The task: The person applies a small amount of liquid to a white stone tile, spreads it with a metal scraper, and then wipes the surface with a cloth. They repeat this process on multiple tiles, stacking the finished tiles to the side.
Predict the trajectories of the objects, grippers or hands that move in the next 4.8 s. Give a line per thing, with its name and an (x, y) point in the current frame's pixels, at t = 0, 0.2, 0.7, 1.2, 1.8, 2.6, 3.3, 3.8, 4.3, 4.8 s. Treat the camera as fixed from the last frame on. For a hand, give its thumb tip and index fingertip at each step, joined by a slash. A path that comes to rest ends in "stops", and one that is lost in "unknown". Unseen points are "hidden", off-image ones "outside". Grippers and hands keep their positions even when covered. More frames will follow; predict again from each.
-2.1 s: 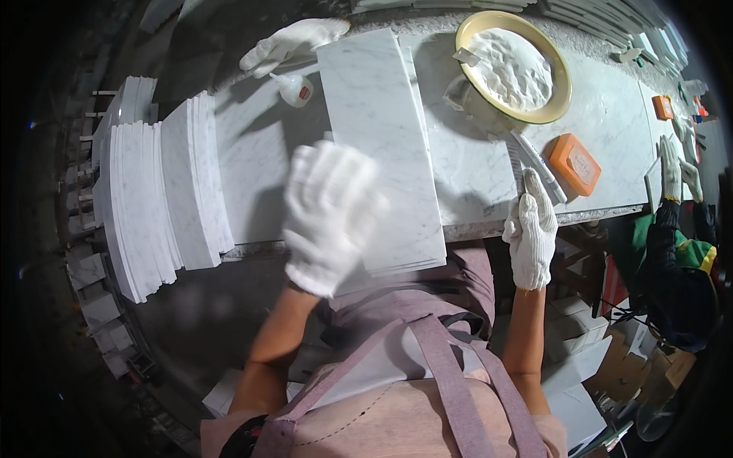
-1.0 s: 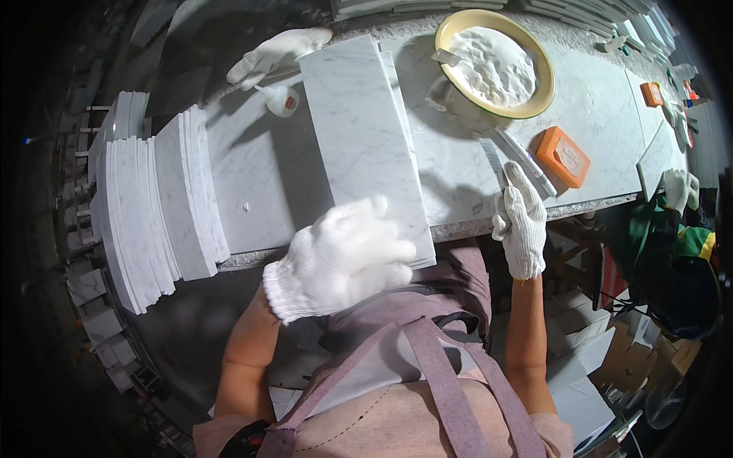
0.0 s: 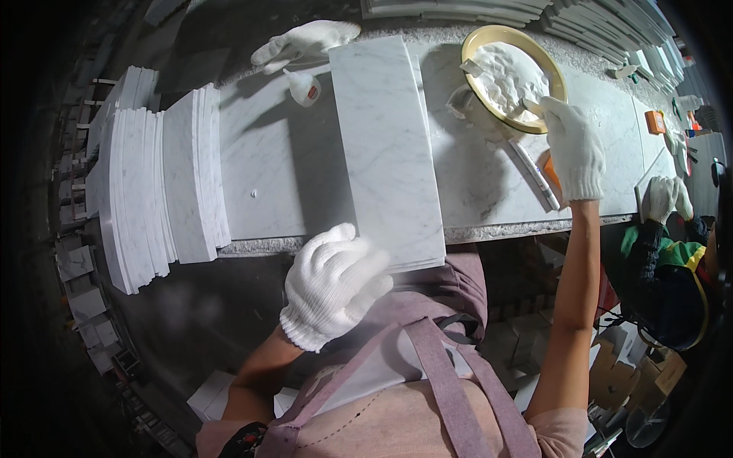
gray marker pen: (534, 174) (534, 174) (534, 174) (555, 218) (492, 242) (517, 275) (547, 222) (473, 195) (471, 184) (482, 189)
gray marker cap: (551, 200) (551, 200) (540, 227) (527, 254) (447, 249) (455, 294) (421, 188) (407, 273) stops
left hand: (389, 282)/(381, 253) (404, 265)/(398, 232) (431, 212)/(420, 171) (426, 261)/(420, 226) (426, 263)/(432, 225) (461, 312)/(442, 287) (436, 213)/(427, 179) (418, 273)/(404, 244) (423, 279)/(413, 249) (422, 275)/(416, 246)
right hand: (552, 113)/(551, 99) (563, 142)/(569, 120) (531, 199)/(546, 171) (538, 230)/(534, 212) (470, 245)/(462, 231) (457, 291)/(475, 256) (536, 203)/(524, 182) (430, 173)/(438, 159) (432, 162)/(438, 153) (445, 165)/(451, 156)

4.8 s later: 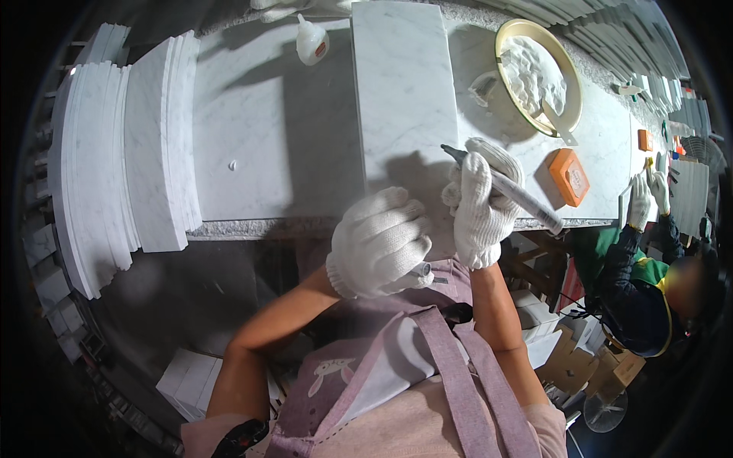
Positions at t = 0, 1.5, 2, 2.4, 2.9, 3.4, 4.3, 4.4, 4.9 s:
gray marker pen: (505, 187) (486, 178) (491, 181) (527, 241) (529, 260) (574, 212) (519, 158) stops
gray marker cap: (420, 270) (436, 248) (439, 249) (431, 238) (463, 258) (489, 230) (519, 193) stops
left hand: (433, 271)/(425, 238) (440, 255)/(437, 217) (444, 256)/(441, 220) (439, 249)/(429, 213) (448, 262)/(451, 239) (472, 178)/(482, 136) (462, 255)/(463, 207) (453, 175)/(445, 124) (441, 106)/(439, 80)
right hand: (469, 155)/(472, 145) (446, 154)/(455, 142) (456, 156)/(462, 141) (511, 227)/(496, 210) (484, 254)/(473, 238) (530, 204)/(526, 205) (527, 204)/(538, 189) (504, 215)/(514, 198) (474, 249)/(474, 227)

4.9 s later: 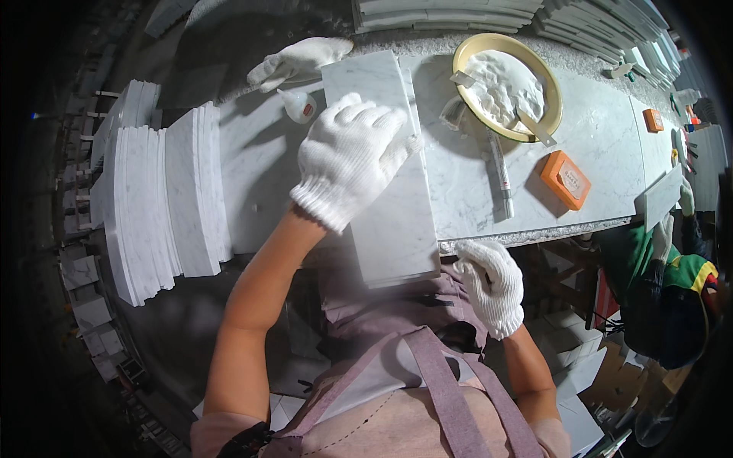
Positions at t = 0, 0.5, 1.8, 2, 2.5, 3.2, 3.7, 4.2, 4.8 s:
white marble tile: (383, 166) (383, 166) (401, 180) (406, 180) (401, 175) (440, 188) (441, 179) (426, 197) (424, 195)
metal scraper: (535, 127) (535, 127) (535, 127) (535, 127) (535, 127) (535, 127) (535, 127) (535, 128) (505, 112)
left hand: (404, 140)/(400, 118) (389, 74)/(380, 58) (449, 275)/(475, 262) (454, 289)/(476, 287) (445, 316)/(466, 304) (393, 45)/(369, 26) (385, 38)/(382, 58) (354, 52)/(367, 58) (349, 51)/(369, 64)
right hand: (467, 267)/(461, 245) (434, 288)/(453, 242) (498, 256)/(497, 235) (491, 254)/(492, 235) (437, 255)/(446, 242) (464, 231)/(487, 212) (472, 246)/(494, 222) (547, 140)/(557, 119) (521, 122)/(522, 114)

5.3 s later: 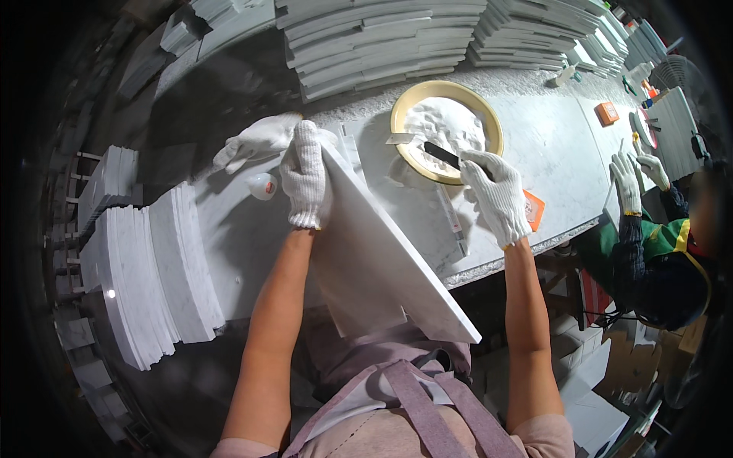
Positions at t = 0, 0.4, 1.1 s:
metal scraper: (448, 158) (432, 199) (421, 214)
right hand: (467, 165)/(463, 157) (461, 209)/(455, 199) (448, 233)/(444, 210)

